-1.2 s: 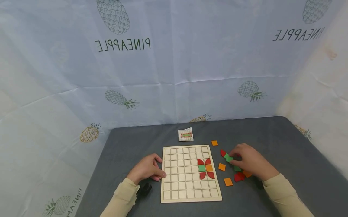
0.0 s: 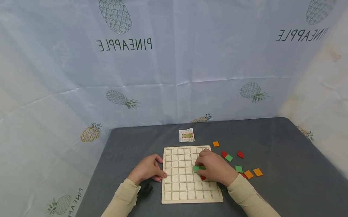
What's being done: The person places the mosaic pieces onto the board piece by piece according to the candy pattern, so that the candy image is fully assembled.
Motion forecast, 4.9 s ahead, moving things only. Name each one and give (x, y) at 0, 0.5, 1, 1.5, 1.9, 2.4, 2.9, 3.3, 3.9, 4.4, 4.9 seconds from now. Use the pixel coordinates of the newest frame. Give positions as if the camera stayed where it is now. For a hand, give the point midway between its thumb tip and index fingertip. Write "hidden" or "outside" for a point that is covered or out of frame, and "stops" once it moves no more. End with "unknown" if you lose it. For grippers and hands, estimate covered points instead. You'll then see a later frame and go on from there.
green square tile: (239, 169) (239, 169) (239, 169) (239, 169) (237, 166) (236, 165) (211, 163) (191, 168) (189, 170) stops
right hand: (198, 172) (197, 173) (210, 168) (236, 169) (238, 171) (238, 171) (213, 168) (192, 171) (191, 173) (191, 174) (207, 163)

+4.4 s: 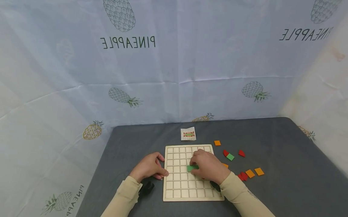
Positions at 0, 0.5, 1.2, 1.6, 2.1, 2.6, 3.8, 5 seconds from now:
green square tile: (231, 157) (231, 157) (230, 157) (232, 156) (233, 156) (230, 156) (186, 167) (183, 169)
right hand: (192, 172) (209, 161) (231, 161) (234, 161) (235, 160) (232, 160) (186, 170) (185, 172)

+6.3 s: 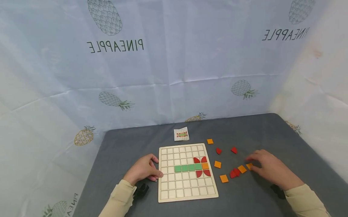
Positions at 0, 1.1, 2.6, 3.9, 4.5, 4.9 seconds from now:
orange square tile: (250, 166) (224, 155) (190, 160) stops
right hand: (249, 169) (227, 159) (192, 164) (205, 160) (241, 172) (243, 174)

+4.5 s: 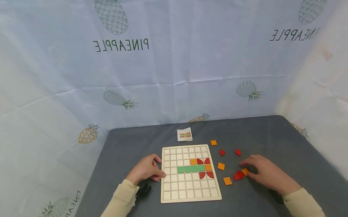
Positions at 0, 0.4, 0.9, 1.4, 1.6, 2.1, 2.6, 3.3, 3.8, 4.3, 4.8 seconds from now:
orange square tile: (246, 172) (246, 172) (240, 169) (210, 169) (200, 173) (196, 175) stops
orange square tile: (227, 181) (227, 181) (227, 181) (227, 181) (227, 181) (227, 181) (227, 181) (227, 181) (227, 181) (225, 179) (201, 165)
right hand: (245, 174) (247, 177) (241, 175) (211, 175) (202, 177) (197, 179) (196, 180) (209, 176) (228, 185) (225, 185) (201, 170)

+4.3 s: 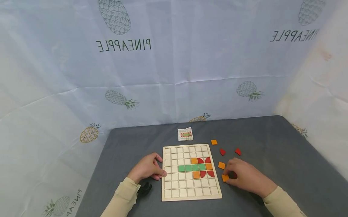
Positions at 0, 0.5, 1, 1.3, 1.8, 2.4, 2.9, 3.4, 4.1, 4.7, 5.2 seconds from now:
orange square tile: (225, 178) (201, 164) (189, 160) stops
orange square tile: (222, 165) (222, 165) (222, 165) (222, 165) (222, 165) (222, 165) (222, 165) (222, 165) (221, 164) (201, 165) (189, 173)
right hand: (225, 184) (202, 169) (188, 164) (188, 164) (188, 164) (187, 164) (190, 162) (218, 167) (223, 170) (203, 170) (192, 178)

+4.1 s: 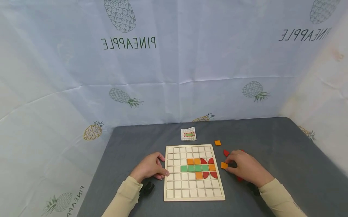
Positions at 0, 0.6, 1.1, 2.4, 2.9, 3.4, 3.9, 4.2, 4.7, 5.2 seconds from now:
orange square tile: (225, 166) (204, 166) (192, 174) stops
red quarter-circle tile: (245, 176) (245, 176) (245, 176) (245, 176) (245, 176) (245, 176) (245, 176) (245, 176) (248, 176) (229, 163)
right hand: (227, 171) (207, 171) (195, 179) (194, 180) (194, 179) (210, 176) (244, 178) (247, 181) (250, 181) (230, 168)

